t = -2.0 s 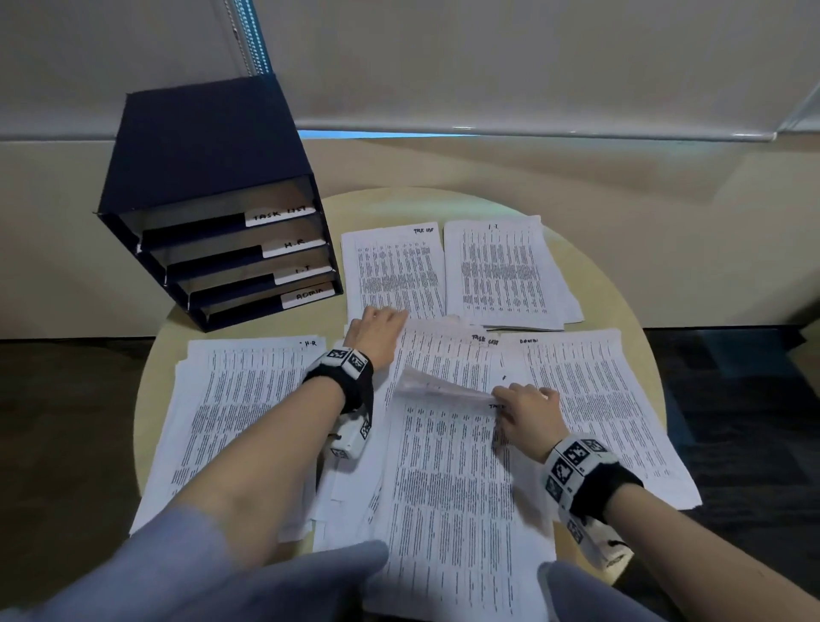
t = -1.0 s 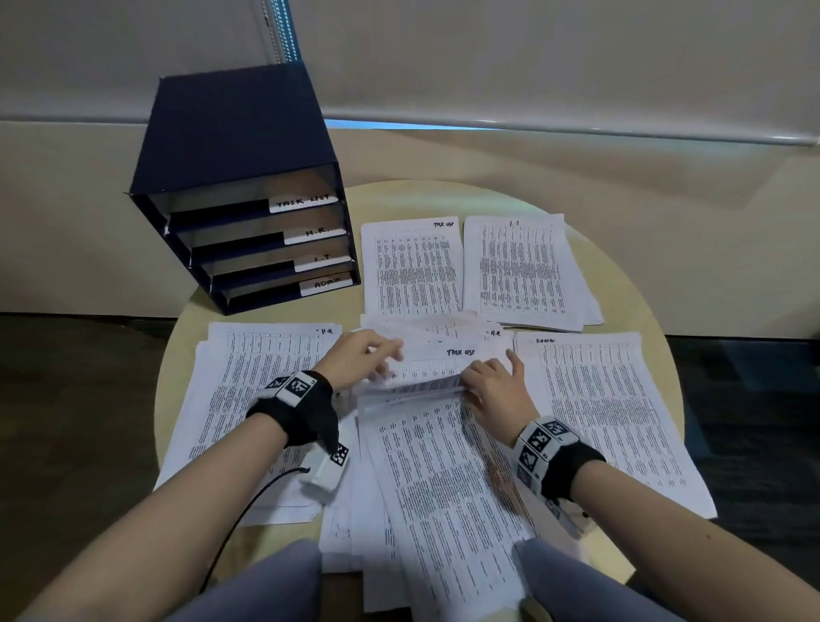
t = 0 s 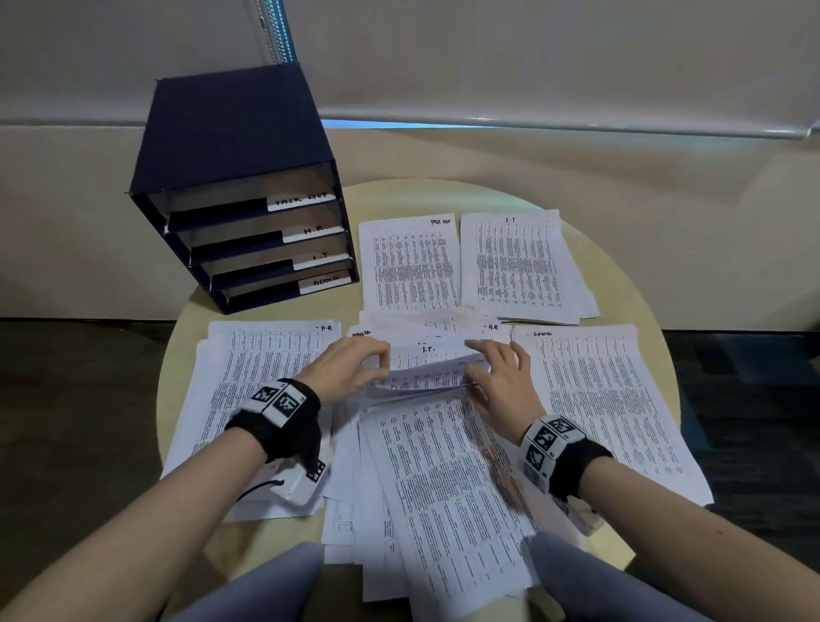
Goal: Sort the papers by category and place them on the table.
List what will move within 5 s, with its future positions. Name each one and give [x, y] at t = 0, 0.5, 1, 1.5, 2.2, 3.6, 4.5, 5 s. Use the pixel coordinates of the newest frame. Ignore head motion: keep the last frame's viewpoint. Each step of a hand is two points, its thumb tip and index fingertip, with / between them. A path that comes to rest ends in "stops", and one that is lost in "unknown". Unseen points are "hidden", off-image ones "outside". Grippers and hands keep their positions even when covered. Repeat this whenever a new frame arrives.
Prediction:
printed sheets marked Task List: [446, 491] [448, 497] [447, 499] [453, 465] [427, 303] [413, 256] stops
printed sheets marked I.T.: hidden hidden hidden hidden [441, 448] [441, 448] [444, 472] [450, 475]
left hand: [389, 373]/[381, 371] [388, 377]/[397, 366] [364, 379]/[373, 361] [412, 389]/[399, 362] [369, 299]/[342, 272] [396, 387]/[396, 339] [394, 351]/[389, 339] [384, 358]/[380, 363]
right hand: [469, 395]/[471, 391] [468, 398]/[467, 391] [470, 397]/[455, 376] [484, 367]/[486, 371] [471, 305]/[482, 297] [464, 288]/[473, 274] [492, 380]/[484, 378] [489, 379]/[488, 376]

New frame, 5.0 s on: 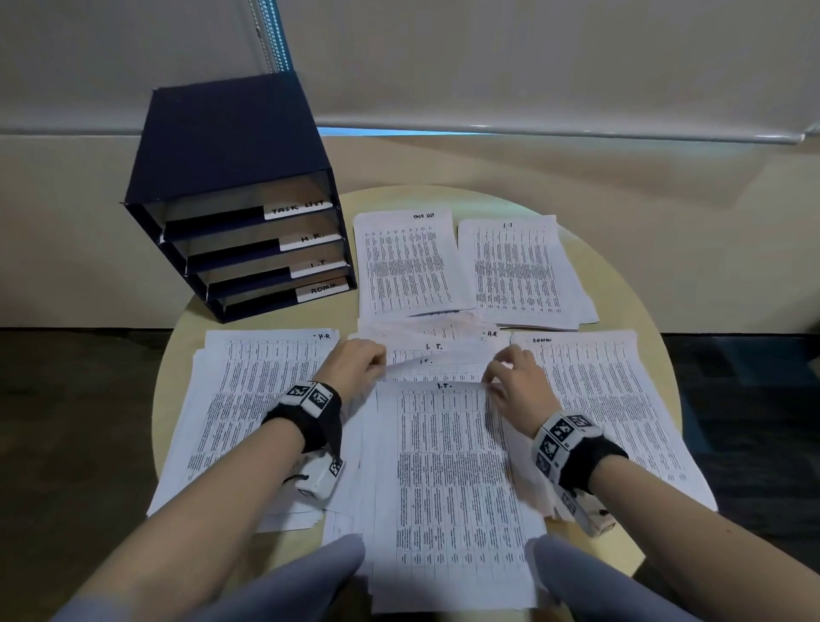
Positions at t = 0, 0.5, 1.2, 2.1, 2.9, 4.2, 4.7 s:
printed sheets marked I.T.: [451, 485] [457, 498] [459, 496] [462, 510] [460, 520] [462, 495] [464, 502]
printed sheets marked Task List: hidden hidden [438, 366] [421, 384] [425, 399] hidden hidden
left hand: [383, 367]/[379, 372] [387, 355]/[390, 334] [389, 393]/[385, 391] [380, 378]/[374, 377] [386, 391]/[377, 365] [408, 344]/[405, 332] [408, 380]/[407, 385]
right hand: [489, 387]/[488, 384] [477, 390]/[473, 392] [485, 396]/[482, 398] [492, 410]/[486, 413] [498, 419]/[487, 417] [490, 395]/[485, 391] [482, 398]/[480, 396]

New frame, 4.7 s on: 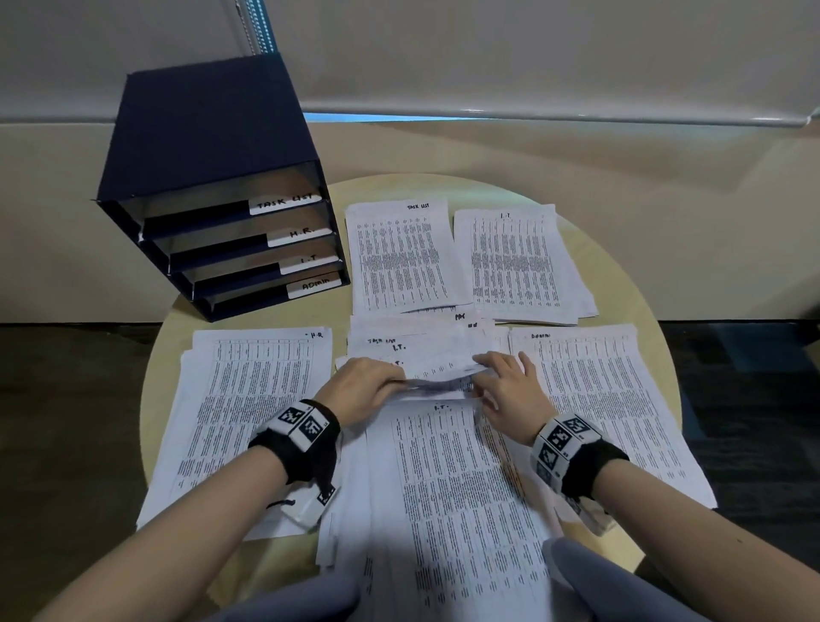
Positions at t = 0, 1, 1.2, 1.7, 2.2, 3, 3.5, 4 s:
printed sheets marked I.T.: [461, 503] [453, 504] [452, 506] [448, 499] [469, 495] [483, 501] [489, 490] [442, 499]
few printed sheets marked I.T.: [429, 359] [412, 361] [418, 373] [403, 324] [350, 246] [419, 335] [396, 376] [418, 370]
left hand: [404, 381]/[402, 386] [370, 378]/[364, 356] [385, 379]/[376, 388] [356, 302]/[360, 299] [254, 201]/[256, 194] [317, 273]/[319, 274] [355, 340]/[345, 347] [376, 368]/[373, 372]
right hand: [480, 398]/[477, 396] [474, 400]/[471, 398] [477, 410]/[476, 407] [471, 402]/[467, 399] [511, 376]/[513, 385] [519, 366]/[510, 371] [531, 370]/[531, 377] [467, 396]/[465, 390]

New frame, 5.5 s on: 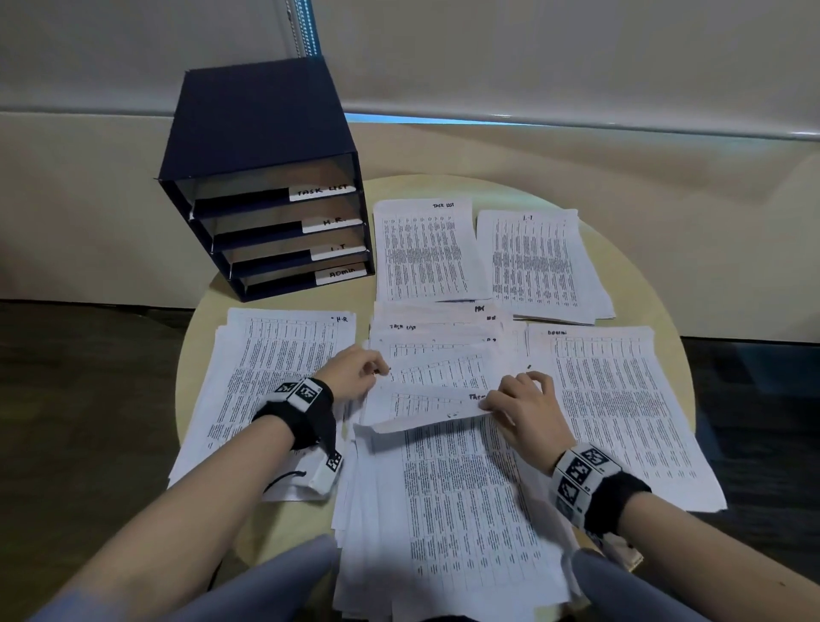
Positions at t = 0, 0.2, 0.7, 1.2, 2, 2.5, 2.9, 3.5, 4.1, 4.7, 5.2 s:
printed sheets marked I.T.: [468, 507] [466, 509] [458, 435] [449, 326] [444, 277] [442, 251] [543, 253] [543, 262] stops
printed sheets marked Task List: hidden hidden [435, 492] [435, 492] [435, 492] [435, 492] [435, 492] [437, 491] [444, 478] [442, 485] [442, 488]
left hand: [372, 375]/[384, 373] [386, 383]/[395, 374] [400, 305]/[412, 335] [396, 283]/[389, 264] [398, 273]/[374, 264] [410, 295]/[401, 283] [432, 366]/[430, 365] [421, 393]/[420, 389] [393, 367]/[388, 376] [392, 392]/[387, 389] [400, 394]/[397, 379]
right hand: [490, 420]/[486, 415] [494, 427]/[488, 418] [515, 357]/[517, 353] [505, 320]/[505, 309] [500, 267]/[502, 271] [498, 315]/[493, 309] [589, 309]/[593, 302] [496, 403]/[493, 406] [505, 416]/[510, 414] [503, 416]/[503, 411] [499, 424]/[494, 422]

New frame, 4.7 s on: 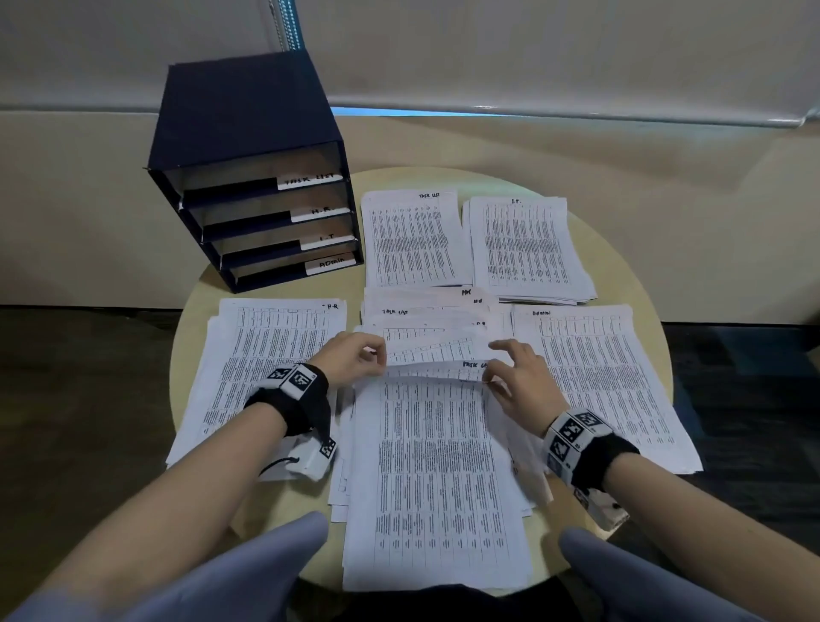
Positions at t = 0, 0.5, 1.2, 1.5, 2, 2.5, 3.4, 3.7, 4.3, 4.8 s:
printed sheets marked Task List: [436, 468] [436, 471] [437, 467] [444, 468] [438, 472] [443, 475] [438, 481] [442, 484] [438, 464] [466, 433]
printed sheet marked Task List: hidden hidden hidden hidden hidden [425, 326] [426, 333] [434, 341] [398, 298] [390, 289]
left hand: [384, 372]/[379, 369] [392, 374]/[388, 361] [393, 334]/[395, 324] [395, 331]/[402, 310] [399, 320]/[405, 314] [373, 315]/[385, 311] [390, 340]/[397, 337] [388, 358]/[399, 356] [338, 258]/[350, 245] [318, 240]/[321, 241]
right hand: [491, 391]/[491, 386] [487, 398]/[482, 396] [478, 369]/[469, 361] [476, 361]/[472, 361] [452, 359]/[446, 356] [455, 370]/[449, 368] [453, 398]/[451, 388] [457, 408]/[457, 395] [460, 373]/[458, 369] [512, 318]/[513, 331]

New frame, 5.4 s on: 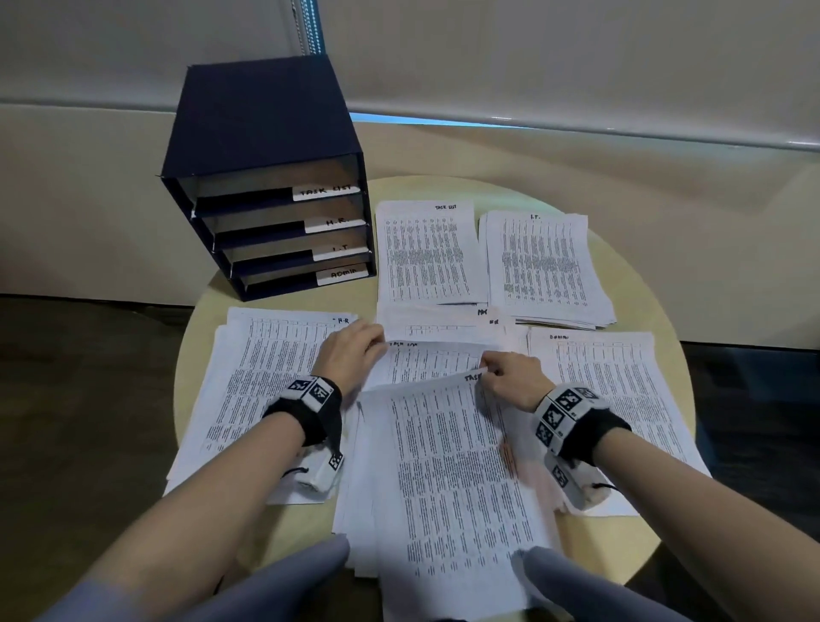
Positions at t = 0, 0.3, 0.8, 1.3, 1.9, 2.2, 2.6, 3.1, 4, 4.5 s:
printed sheets marked Task List: [457, 481] [458, 482] [453, 483] [462, 485] [457, 363] [462, 267] [440, 292] [444, 276] [430, 249] [430, 249]
left hand: [386, 343]/[381, 346] [384, 358]/[389, 354] [376, 356]/[380, 350] [403, 389]/[405, 388] [398, 329]/[392, 302] [403, 269]/[363, 240] [397, 301]/[355, 292] [408, 315]/[387, 314] [420, 397]/[422, 387] [386, 401]/[394, 391]
right hand: [488, 373]/[488, 378] [473, 382]/[470, 378] [470, 379]/[460, 379] [489, 392]/[490, 393] [519, 327]/[536, 306] [516, 277]/[519, 260] [489, 282]/[506, 285] [485, 344]/[485, 335] [494, 359]/[483, 359] [507, 412]/[509, 390]

